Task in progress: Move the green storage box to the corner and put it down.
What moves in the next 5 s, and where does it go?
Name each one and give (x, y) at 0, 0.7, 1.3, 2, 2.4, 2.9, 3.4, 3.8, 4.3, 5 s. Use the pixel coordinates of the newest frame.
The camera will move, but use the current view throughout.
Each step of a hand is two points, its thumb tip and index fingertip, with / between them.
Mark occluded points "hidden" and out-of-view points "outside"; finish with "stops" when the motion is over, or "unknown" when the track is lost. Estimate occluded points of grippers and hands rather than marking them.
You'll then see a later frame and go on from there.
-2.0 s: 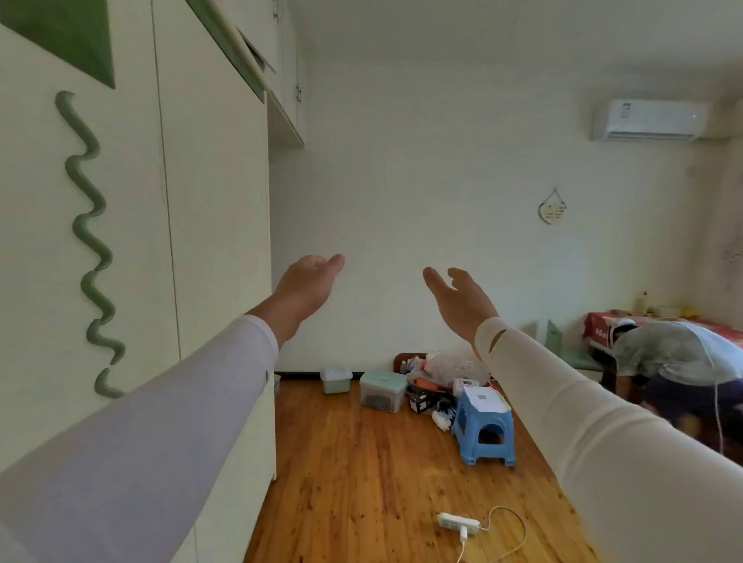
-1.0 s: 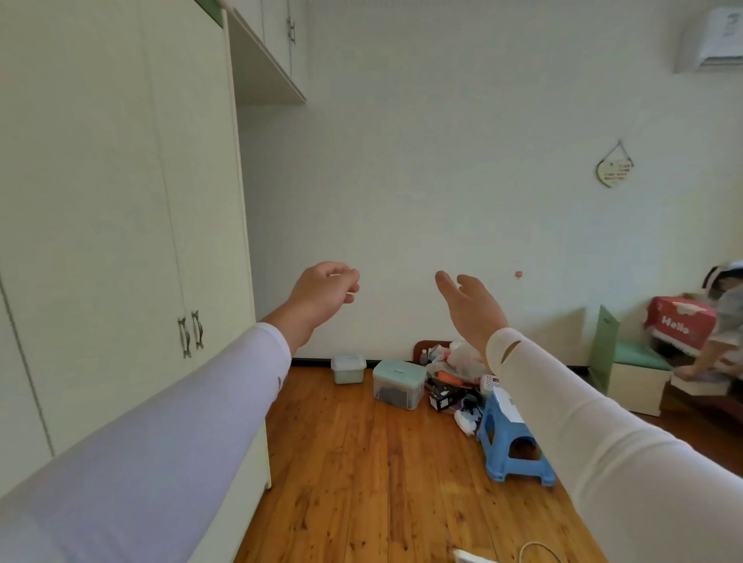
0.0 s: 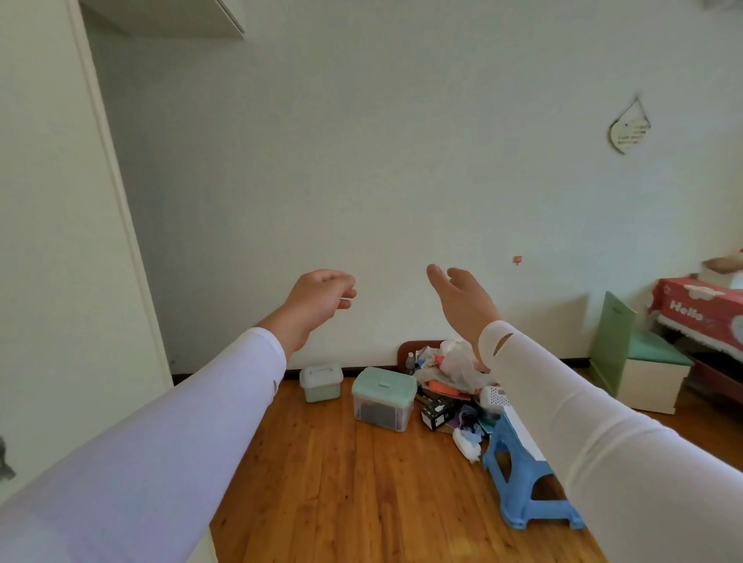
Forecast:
left hand: (351, 275)/(354, 278) (377, 242)/(379, 244) (360, 236)/(362, 237) (379, 237)/(380, 239) (379, 242)/(380, 243) (377, 253)/(378, 256) (380, 283)/(382, 285) (379, 311)/(381, 313) (376, 344)/(374, 345) (367, 370)/(358, 369)
right hand: (431, 263)/(446, 265) (418, 236)/(425, 241) (391, 229)/(400, 235) (400, 233)/(406, 238) (399, 240)/(407, 245) (396, 253)/(405, 259) (405, 287)/(407, 294) (407, 315)/(405, 320) (405, 350)/(407, 356) (406, 378)/(417, 384)

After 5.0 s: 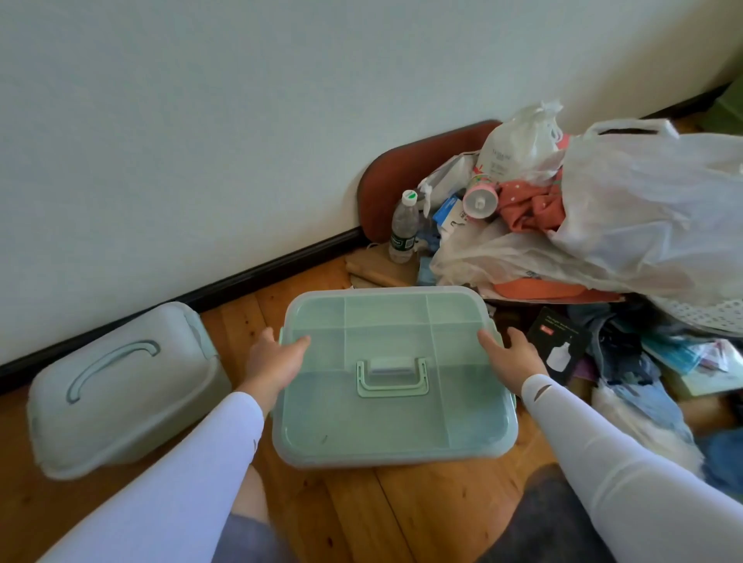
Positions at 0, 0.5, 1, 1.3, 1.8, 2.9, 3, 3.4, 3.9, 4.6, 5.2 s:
large clear storage box with green lid: (392, 377) (393, 376) (393, 374) (393, 365) (376, 359) (282, 162) (184, 51) hidden hidden hidden hidden
left hand: (306, 333)/(269, 326) (313, 343)/(280, 343) (312, 352)/(287, 348) (307, 340)/(281, 337) (273, 333)/(250, 326) unknown
right hand: (479, 329)/(507, 325) (464, 343)/(496, 337) (466, 347)/(499, 333) (468, 332)/(501, 317) (465, 317)/(500, 298) unknown

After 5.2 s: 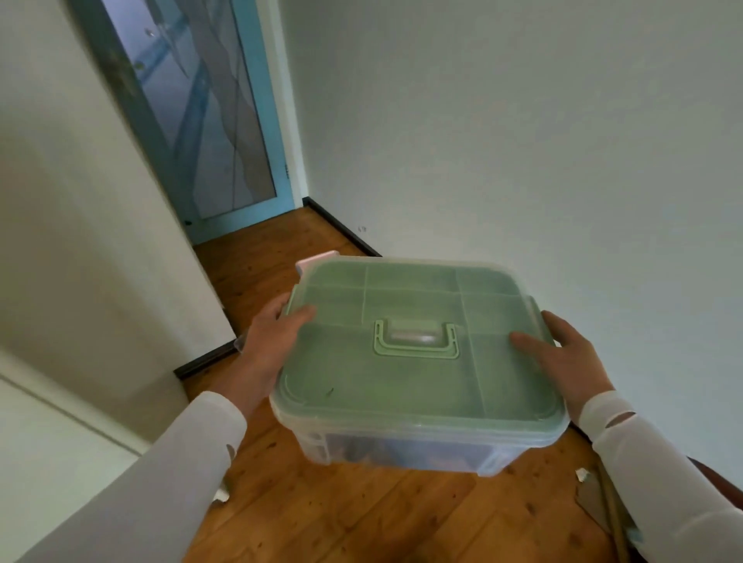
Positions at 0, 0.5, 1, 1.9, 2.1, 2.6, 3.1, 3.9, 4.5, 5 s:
large clear storage box with green lid: (417, 358) (335, 377) (249, 420) outside outside hidden hidden hidden hidden hidden
left hand: (312, 301)/(304, 289) (193, 356)/(194, 349) (48, 467)/(40, 458) unknown
right hand: (513, 330)/(533, 309) (418, 321)/(422, 298) (320, 333)/(323, 300) outside outside outside unknown

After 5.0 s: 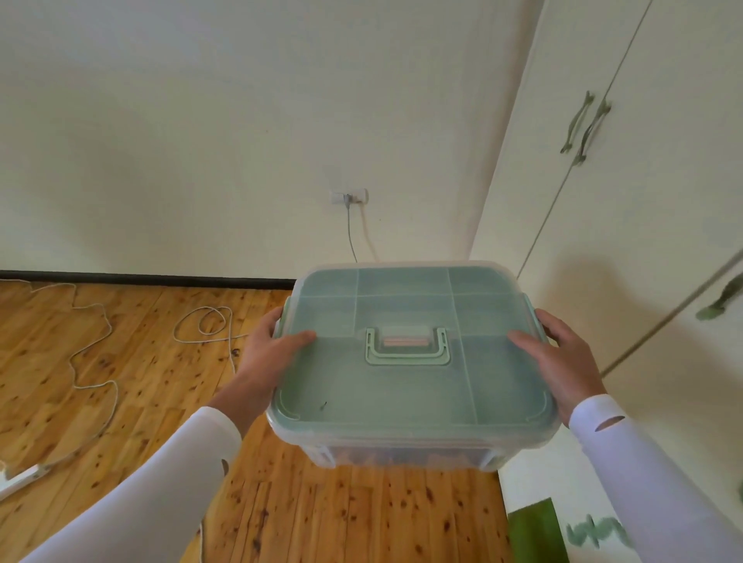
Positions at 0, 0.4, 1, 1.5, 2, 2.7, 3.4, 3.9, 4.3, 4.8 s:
large clear storage box with green lid: (410, 359) (412, 282) (399, 214) (409, 200) (414, 194) (413, 220) (411, 262) (409, 281) (413, 287) (417, 291)
left hand: (315, 333)/(292, 307) (338, 265)/(321, 249) (342, 200)/(328, 192) (359, 189)/(341, 183) (370, 188)/(359, 186) (375, 212)/(369, 203) (379, 253)/(372, 250) (378, 271)/(371, 271) (382, 278)/(375, 278) (388, 283)/(381, 283)
right hand: (509, 329)/(521, 313) (492, 259)/(499, 242) (456, 199)/(465, 187) (456, 185)/(467, 178) (456, 180)/(467, 175) (449, 214)/(464, 211) (442, 258)/(452, 256) (437, 279)/(446, 275) (440, 285)/(448, 282) (444, 290)/(451, 287)

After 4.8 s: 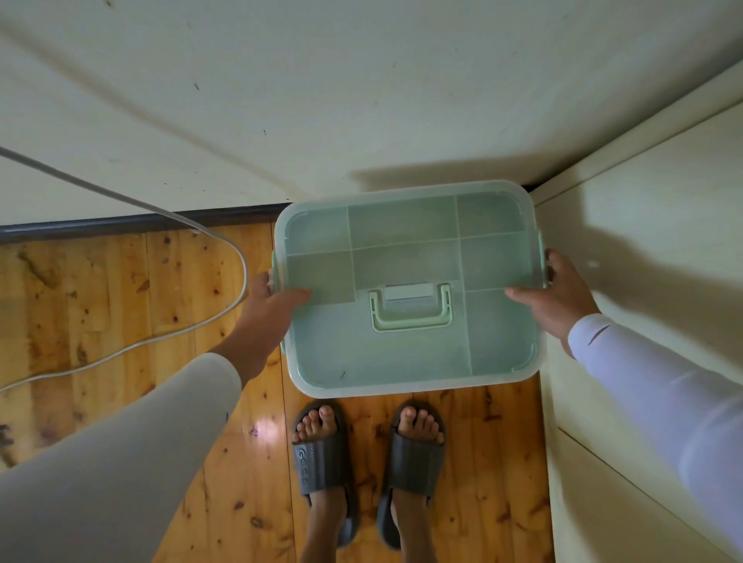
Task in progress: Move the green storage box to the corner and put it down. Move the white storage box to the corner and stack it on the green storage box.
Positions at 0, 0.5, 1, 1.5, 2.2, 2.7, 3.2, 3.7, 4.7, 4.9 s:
left hand: (307, 290)/(289, 272) (314, 292)/(297, 270) (320, 297)/(299, 270) (316, 296)/(319, 270) (240, 390)/(269, 358) outside unknown
right hand: (501, 291)/(524, 262) (495, 285)/(517, 260) (511, 290)/(526, 264) (497, 306)/(515, 274) (513, 445)/(539, 380) outside unknown

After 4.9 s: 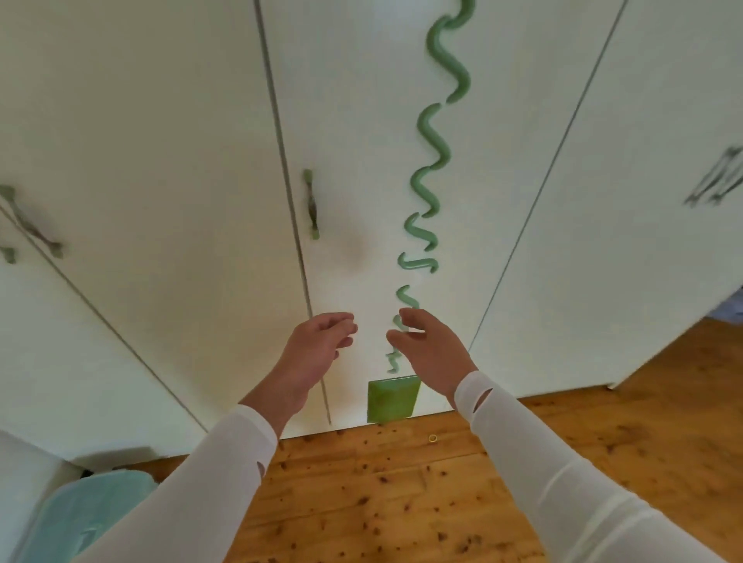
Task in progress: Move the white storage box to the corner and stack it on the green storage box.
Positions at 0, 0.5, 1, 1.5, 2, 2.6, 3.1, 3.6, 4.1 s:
left hand: (349, 317)/(357, 313) (579, 297)/(577, 296) outside outside outside outside outside outside outside
right hand: (389, 327)/(397, 307) (656, 321)/(653, 309) outside outside outside outside outside outside outside

